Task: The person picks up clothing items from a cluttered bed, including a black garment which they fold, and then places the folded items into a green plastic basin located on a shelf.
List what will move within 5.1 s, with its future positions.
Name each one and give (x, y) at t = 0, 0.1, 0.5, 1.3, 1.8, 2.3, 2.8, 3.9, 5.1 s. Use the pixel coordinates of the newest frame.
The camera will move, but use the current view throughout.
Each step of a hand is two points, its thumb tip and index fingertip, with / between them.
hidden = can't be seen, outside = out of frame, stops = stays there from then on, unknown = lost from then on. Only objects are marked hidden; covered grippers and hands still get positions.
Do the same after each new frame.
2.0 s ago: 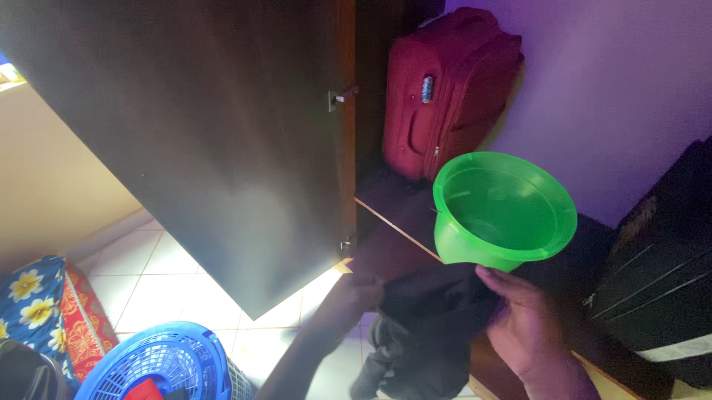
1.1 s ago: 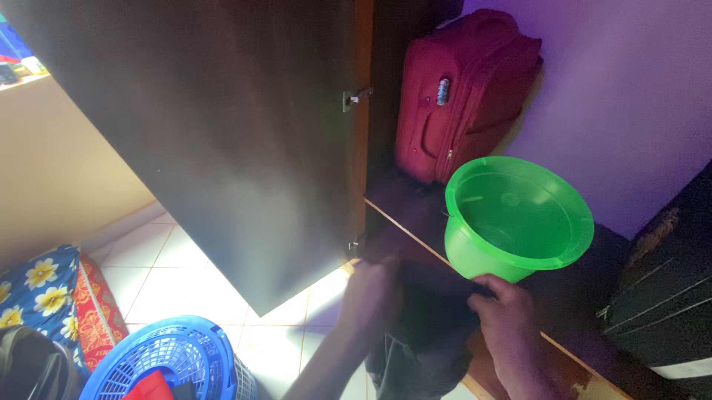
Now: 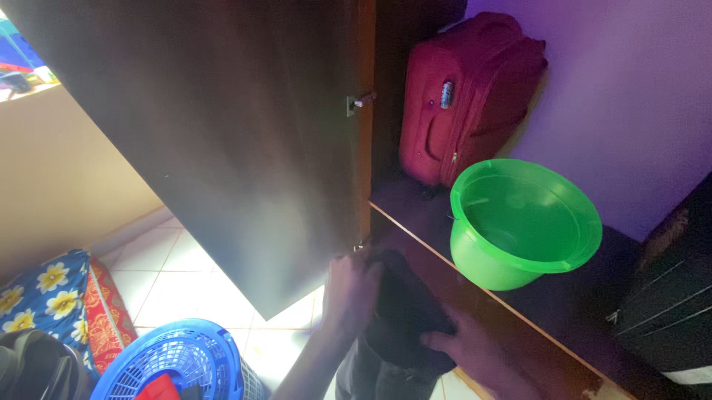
black garment: (395, 328) (390, 323) (383, 305) (398, 304) (390, 320) (396, 322) (396, 341) (396, 361) (406, 336)
left hand: (377, 265)/(377, 246) (371, 257)/(375, 249) (354, 255)/(361, 245) (374, 219)/(388, 221) (373, 249)/(371, 245) (424, 276)/(399, 282) (393, 288)/(391, 293) (419, 333)/(416, 325) (358, 322)/(364, 308)
right hand: (421, 337)/(424, 296) (429, 327)/(417, 306) (432, 303)/(442, 300) (390, 332)/(383, 326) (405, 333)/(390, 324) (440, 280)/(436, 270) (440, 321)/(441, 305) (407, 337)/(401, 320) (480, 335)/(471, 314)

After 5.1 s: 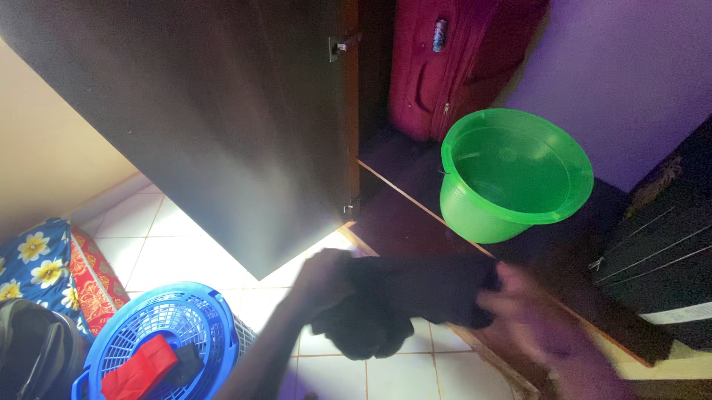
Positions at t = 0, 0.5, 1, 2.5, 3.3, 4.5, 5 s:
black garment: (395, 298) (378, 305) (388, 331) (395, 305) (392, 327) (407, 323) (395, 330)
left hand: (346, 284)/(352, 271) (408, 259)/(399, 244) (407, 280)/(403, 272) (399, 295)/(389, 278) (412, 279)/(409, 267) (422, 271)/(404, 281) (412, 253)/(410, 265)
right hand: (470, 295)/(460, 274) (438, 276)/(435, 248) (431, 264)/(441, 260) (451, 250)/(458, 237) (437, 262)/(438, 234) (447, 256)/(458, 248) (425, 263)/(428, 260)

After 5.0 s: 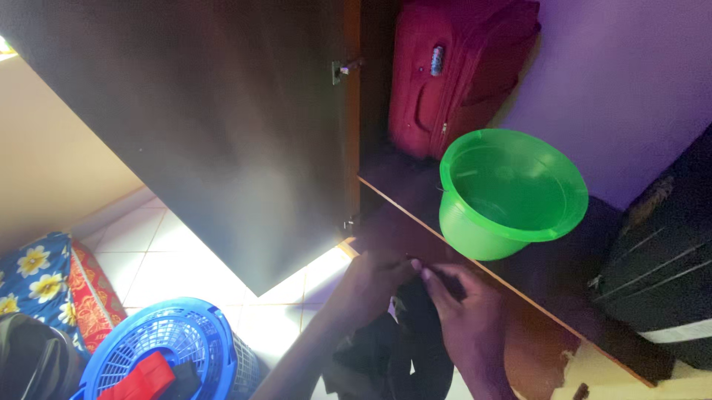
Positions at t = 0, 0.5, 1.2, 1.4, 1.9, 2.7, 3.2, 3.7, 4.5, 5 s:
black garment: (398, 342) (391, 341) (395, 344) (396, 346) (402, 350) (400, 345) (398, 345) (400, 331) (420, 306) (438, 323)
left hand: (415, 266)/(413, 278) (405, 269)/(395, 265) (412, 274)/(406, 263) (409, 277)/(398, 262) (422, 287)/(425, 268) (420, 295)/(422, 279) (422, 298)/(425, 278) (429, 272)/(415, 216) (364, 273)/(373, 257) (375, 261)/(372, 252)
right hand: (428, 276)/(431, 273) (421, 289)/(422, 283) (424, 288)/(421, 272) (424, 289)/(422, 273) (436, 288)/(436, 276) (442, 298)/(430, 289) (441, 312)/(438, 279) (431, 282)/(422, 269) (495, 256)/(478, 229) (505, 239)/(476, 253)

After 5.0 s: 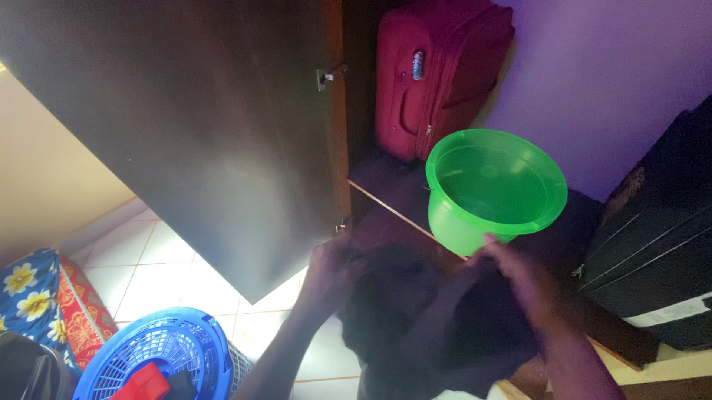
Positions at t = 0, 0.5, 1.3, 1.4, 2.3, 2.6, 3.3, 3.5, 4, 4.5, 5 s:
black garment: (428, 322) (400, 323) (404, 309) (386, 304) (390, 318) (383, 327) (387, 321) (390, 319) (409, 316) (406, 318) (391, 332)
left hand: (365, 264)/(362, 255) (394, 283)/(396, 258) (383, 295)/(410, 287) (369, 273)/(390, 270) (370, 262)/(394, 277) (358, 255)/(376, 256) (382, 279)/(389, 276) (377, 281)/(379, 275) (389, 304)/(399, 254) (403, 290)/(400, 276) (385, 272)/(386, 266)
right hand: (489, 238)/(463, 253) (427, 272)/(430, 253) (432, 260)/(416, 256) (421, 270)/(414, 257) (422, 275)/(419, 274) (426, 273)/(428, 264) (417, 266)/(408, 252) (428, 266)/(414, 252) (436, 262)/(445, 252) (435, 261)/(449, 264) (402, 290)/(400, 273)

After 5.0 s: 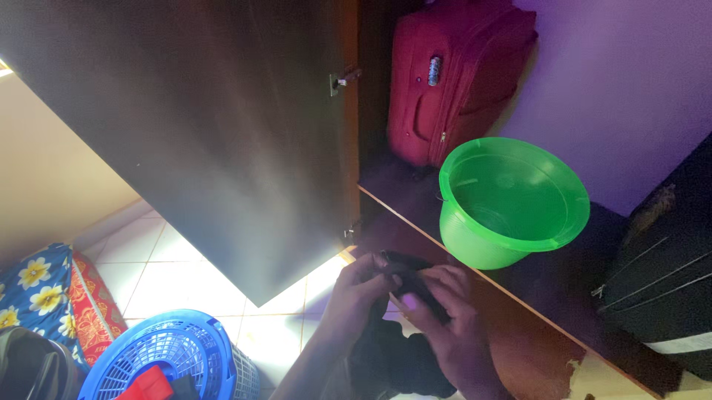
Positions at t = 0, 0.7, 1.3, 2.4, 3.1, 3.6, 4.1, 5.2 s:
black garment: (398, 342) (400, 339) (398, 341) (396, 339) (398, 338) (395, 339) (398, 340) (429, 301)
left hand: (393, 279)/(394, 272) (398, 284)/(402, 274) (390, 275)/(398, 271) (419, 278)/(416, 276) (414, 277)/(406, 274) (409, 281)/(408, 280) (406, 276)/(401, 277) (372, 319)/(374, 318)
right hand: (411, 299)/(408, 281) (426, 281)/(429, 269) (420, 284)/(422, 272) (425, 283)/(432, 279) (428, 286)/(437, 253) (426, 284)/(439, 271) (431, 281)/(429, 264) (520, 236)/(506, 218)

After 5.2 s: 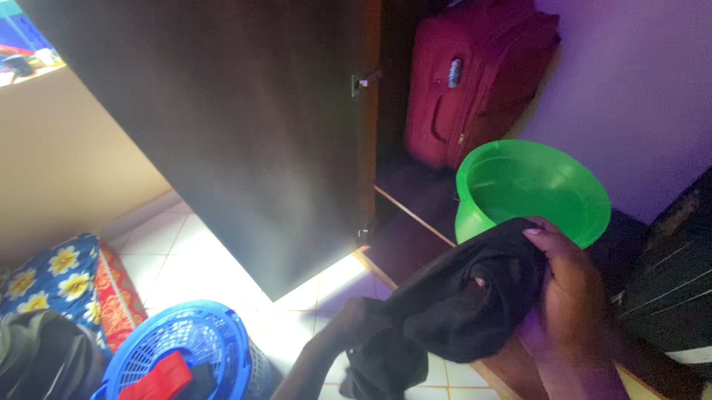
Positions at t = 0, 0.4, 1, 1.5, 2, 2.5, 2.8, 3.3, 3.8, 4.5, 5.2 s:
black garment: (445, 306) (397, 313) (392, 302) (440, 308) (412, 332) (386, 316) (386, 308) (398, 321) (414, 324) (407, 309) (412, 309)
left hand: (386, 322)/(388, 321) (357, 258)/(373, 267) (333, 257)/(293, 238) (408, 290)/(402, 284) (381, 303)/(368, 278) (360, 279)/(352, 256) (362, 285)/(361, 268) (354, 284)/(357, 277) (388, 279)/(377, 275) (399, 277)/(387, 263) (416, 278)/(403, 265)
right hand: (541, 243)/(526, 225) (464, 307)/(472, 269) (455, 265)/(451, 247) (455, 253)/(455, 261) (485, 355)/(456, 280) (479, 283)/(478, 268) (489, 277)/(487, 259) (485, 334)/(476, 279) (455, 290)/(477, 278) (437, 268)/(444, 264) (420, 273)/(429, 284)

